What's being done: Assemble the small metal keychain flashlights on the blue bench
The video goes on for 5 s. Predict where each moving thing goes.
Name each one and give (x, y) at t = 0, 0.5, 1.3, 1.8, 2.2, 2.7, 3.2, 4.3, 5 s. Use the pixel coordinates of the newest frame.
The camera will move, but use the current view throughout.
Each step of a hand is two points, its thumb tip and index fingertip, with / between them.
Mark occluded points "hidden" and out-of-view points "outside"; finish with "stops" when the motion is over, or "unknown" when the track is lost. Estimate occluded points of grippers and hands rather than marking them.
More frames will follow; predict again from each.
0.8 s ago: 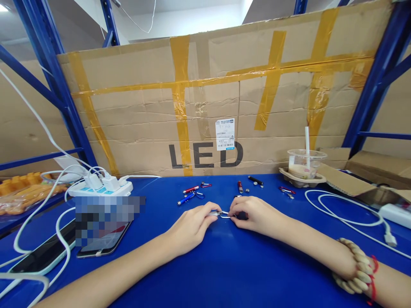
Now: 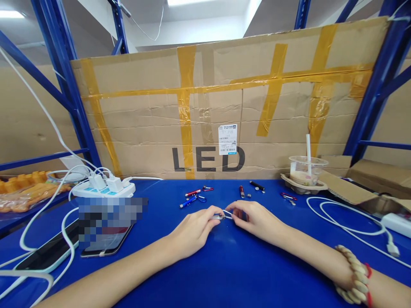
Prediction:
silver mini flashlight body: (216, 217) (215, 216) (216, 218) (215, 221) (211, 219) (208, 218) (208, 220) stops
silver carabiner clip: (229, 215) (227, 218) (227, 218) (225, 218) (226, 218) (230, 218) (229, 219) (225, 223) (226, 218)
left hand: (217, 219)/(223, 217) (217, 218)/(223, 216) (219, 219)/(225, 215) (220, 222)/(225, 214) (216, 213)/(224, 208) (220, 223)/(215, 218) (218, 221)/(213, 222) (218, 220)/(215, 220) (220, 225)/(218, 223)
right hand: (234, 216)/(225, 213) (231, 216)/(218, 211) (225, 215)/(226, 216) (224, 217)/(221, 216) (226, 212)/(225, 214) (224, 222)/(221, 222) (223, 219)/(221, 220) (228, 224)/(227, 226) (224, 216)/(229, 220)

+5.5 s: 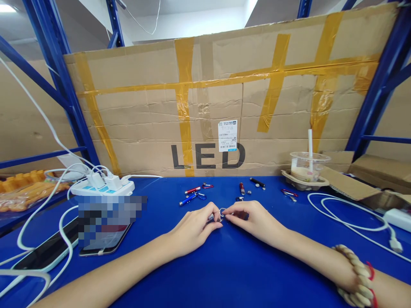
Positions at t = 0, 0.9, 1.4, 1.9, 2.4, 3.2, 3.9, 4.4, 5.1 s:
right hand: (227, 216)/(222, 218) (230, 209)/(222, 202) (229, 212)/(224, 210) (231, 214)/(225, 213) (229, 215)/(222, 214) (230, 216)/(218, 208) (230, 216)/(219, 211) (230, 223)/(223, 221) (227, 217)/(222, 220)

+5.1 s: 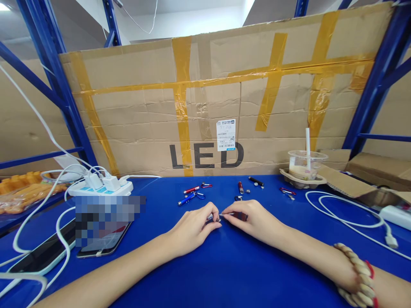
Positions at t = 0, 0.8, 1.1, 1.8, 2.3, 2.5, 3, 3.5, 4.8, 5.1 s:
silver carabiner clip: (225, 216) (226, 215) (226, 217) (227, 212) (230, 203) (236, 198) (232, 210) hidden (219, 228) (222, 220)
right hand: (226, 216)/(221, 219) (224, 214)/(224, 221) (222, 213)/(227, 221) (223, 213)/(224, 229) (227, 205)/(222, 211) (228, 200)/(234, 209) (229, 209)/(229, 219) (228, 208)/(217, 203) (223, 228)/(223, 231) (223, 221)/(226, 228)

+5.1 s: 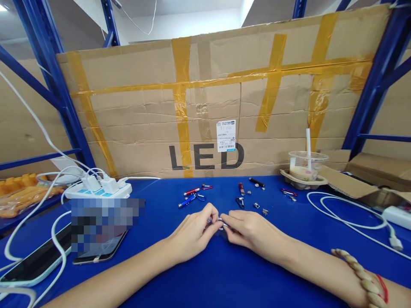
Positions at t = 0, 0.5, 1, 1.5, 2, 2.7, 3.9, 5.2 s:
silver mini flashlight body: (209, 221) hidden hidden hidden (198, 209) (199, 207) stops
silver carabiner clip: (223, 223) (225, 213) (225, 212) (225, 213) (226, 207) (222, 208) (224, 203) (220, 206)
small metal flashlight end cap: hidden (220, 224) (216, 222) (212, 219) (221, 216) (222, 213) (224, 217) (219, 211)
left hand: (218, 221)/(212, 224) (220, 228)/(213, 223) (215, 223)/(212, 219) (213, 220)/(210, 217) (222, 213)/(203, 207) (224, 210)/(204, 206) (228, 216)/(208, 210) (224, 209)/(207, 208)
right hand: (225, 224)/(228, 231) (227, 216)/(227, 222) (228, 215)/(228, 223) (228, 216)/(228, 223) (230, 210)/(224, 212) (226, 211)/(221, 214) (225, 208)/(220, 213) (224, 211)/(217, 210)

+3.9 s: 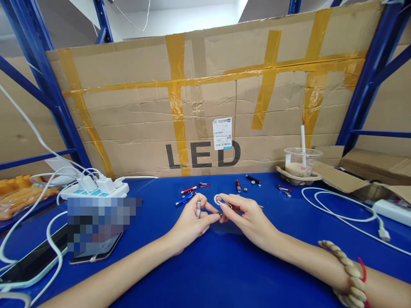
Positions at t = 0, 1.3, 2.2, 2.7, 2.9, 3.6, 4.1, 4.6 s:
silver carabiner clip: (220, 200) (216, 204) (218, 207) (217, 210) (218, 213) (221, 218) (222, 215) (220, 201)
small metal flashlight end cap: (220, 214) (215, 208) (212, 208) (213, 211) (214, 212) (217, 217) (218, 215) (212, 207)
left hand: (223, 212)/(204, 207) (219, 206)/(203, 206) (215, 201)/(201, 205) (214, 206)/(203, 208) (213, 208)/(204, 209) (217, 214)/(207, 214) (217, 213)/(208, 214) (213, 206)/(201, 208)
right hand: (220, 205)/(215, 210) (219, 208)/(213, 207) (219, 210)/(211, 200) (219, 213)/(211, 212) (219, 217)/(214, 217) (216, 225)/(223, 235) (219, 219)/(225, 227) (222, 205)/(221, 210)

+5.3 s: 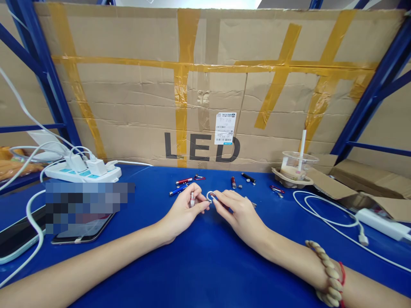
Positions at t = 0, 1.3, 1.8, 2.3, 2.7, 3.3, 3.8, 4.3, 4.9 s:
silver mini flashlight body: (192, 200) (193, 208) (189, 205) (193, 203) (200, 196) (205, 204) (208, 210) (212, 219) (205, 208)
silver carabiner clip: (211, 197) (209, 202) (211, 199) (214, 211) (226, 202) (226, 211) (225, 223) (226, 232) (214, 214)
small metal flashlight end cap: (210, 202) (210, 207) (209, 202) (215, 196) (220, 191) (220, 197) (219, 209) (221, 218) (217, 206)
left hand: (212, 201)/(199, 199) (217, 211)/(199, 204) (212, 199)/(195, 197) (217, 201)/(200, 200) (211, 195)/(210, 197) (217, 206)/(221, 199) (218, 212)/(226, 207) (220, 220)/(229, 216) (216, 208)/(220, 215)
right hand: (215, 201)/(210, 202) (212, 208)/(210, 207) (215, 206)/(208, 200) (214, 208)/(205, 201) (222, 190)/(215, 189) (222, 197)/(217, 197) (220, 209)/(219, 209) (220, 222)/(226, 210) (220, 210)/(216, 209)

